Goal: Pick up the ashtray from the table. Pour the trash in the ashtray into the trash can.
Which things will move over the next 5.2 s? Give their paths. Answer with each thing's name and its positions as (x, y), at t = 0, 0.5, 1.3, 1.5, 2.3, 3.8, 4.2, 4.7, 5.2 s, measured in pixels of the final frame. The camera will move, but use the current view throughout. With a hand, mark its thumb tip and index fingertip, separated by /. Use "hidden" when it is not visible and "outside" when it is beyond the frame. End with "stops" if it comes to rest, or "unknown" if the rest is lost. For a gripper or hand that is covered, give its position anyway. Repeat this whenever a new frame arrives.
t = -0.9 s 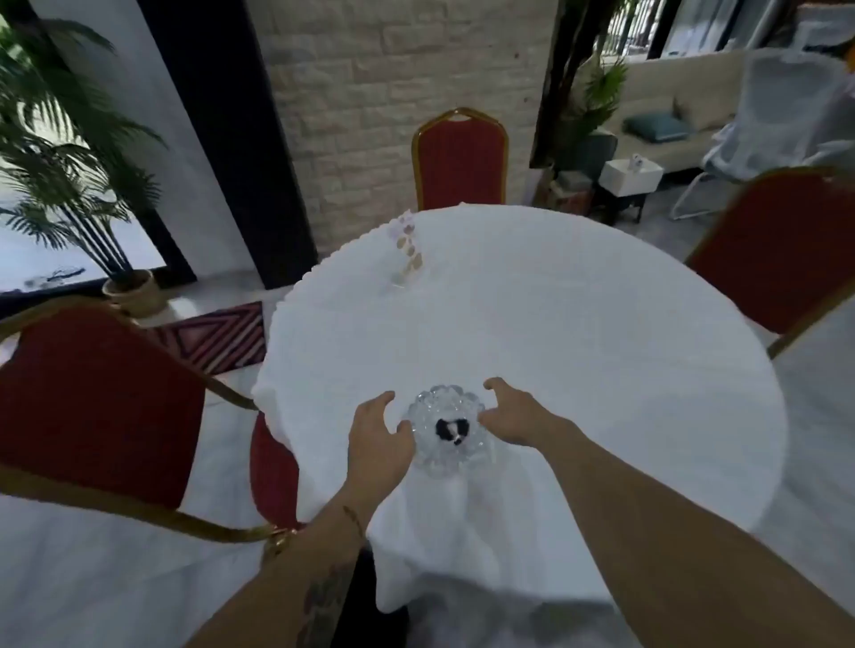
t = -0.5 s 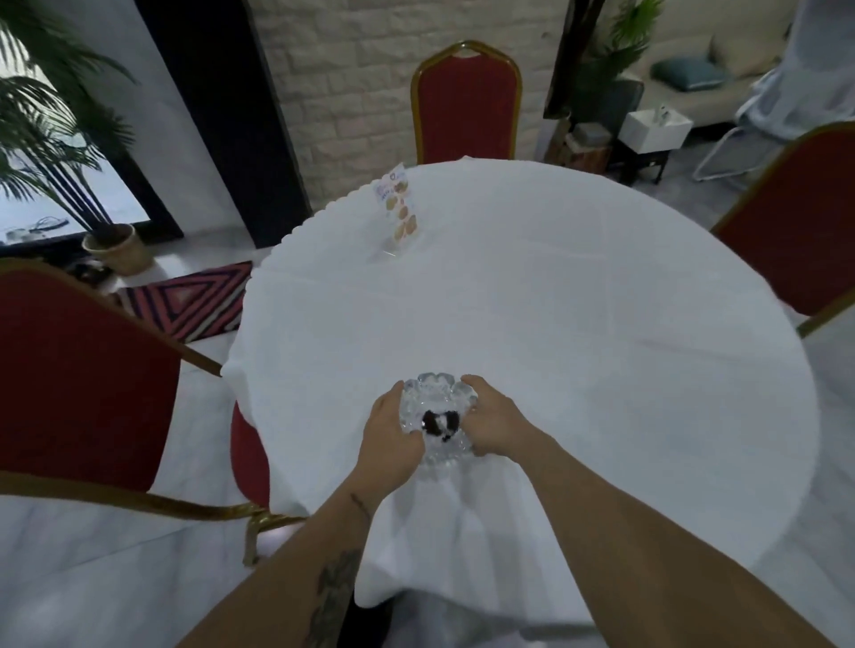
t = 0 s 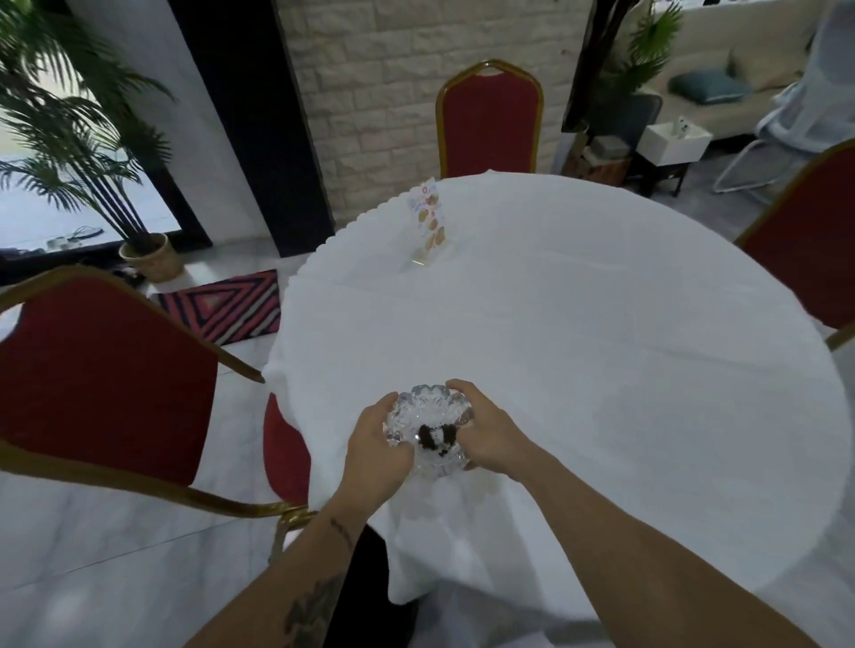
clear glass ashtray: (430, 429) (268, 560) (272, 625) (299, 611) (329, 596) (320, 611) (314, 617) (315, 620) (317, 625)
dark trash scraps: (436, 437) (277, 567) (275, 623) (301, 608) hidden hidden hidden hidden hidden
left hand: (403, 448)/(397, 395) (249, 567)/(250, 510) (252, 622)/(250, 592) (273, 620)/(282, 570) (309, 601)/(316, 570) (299, 607)/(311, 606) (296, 607)/(306, 609) (290, 620)/(306, 611) (291, 626)/(307, 614)
right hand: (469, 437)/(444, 388) (321, 561)/(296, 493) (310, 624)/(302, 564) (330, 614)/(323, 565) (355, 594)/(342, 587) (348, 610)/(335, 600) (333, 621)/(327, 607) (348, 616)/(329, 605) (348, 629)/(324, 601)

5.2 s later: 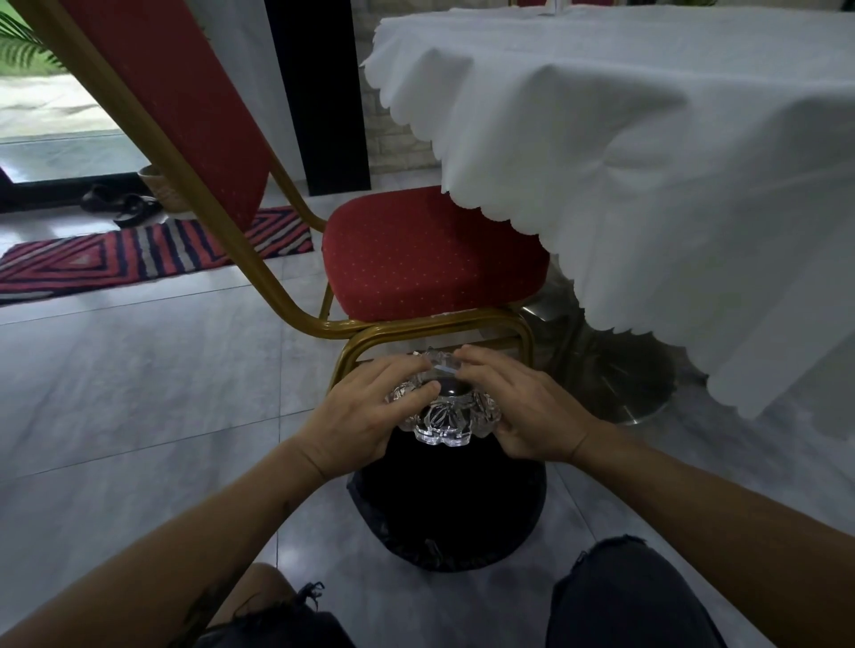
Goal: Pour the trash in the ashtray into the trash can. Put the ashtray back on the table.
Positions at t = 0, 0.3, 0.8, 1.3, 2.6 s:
clear glass ashtray: (446, 397) (445, 382) (432, 397) (387, 280) outside
left hand: (402, 401)/(430, 380) (409, 393)/(434, 360) (401, 371)/(416, 373) (327, 240)/(351, 209) outside
right hand: (486, 420)/(454, 367) (477, 398)/(452, 358) (464, 391)/(457, 348) (448, 275)/(430, 235) outside

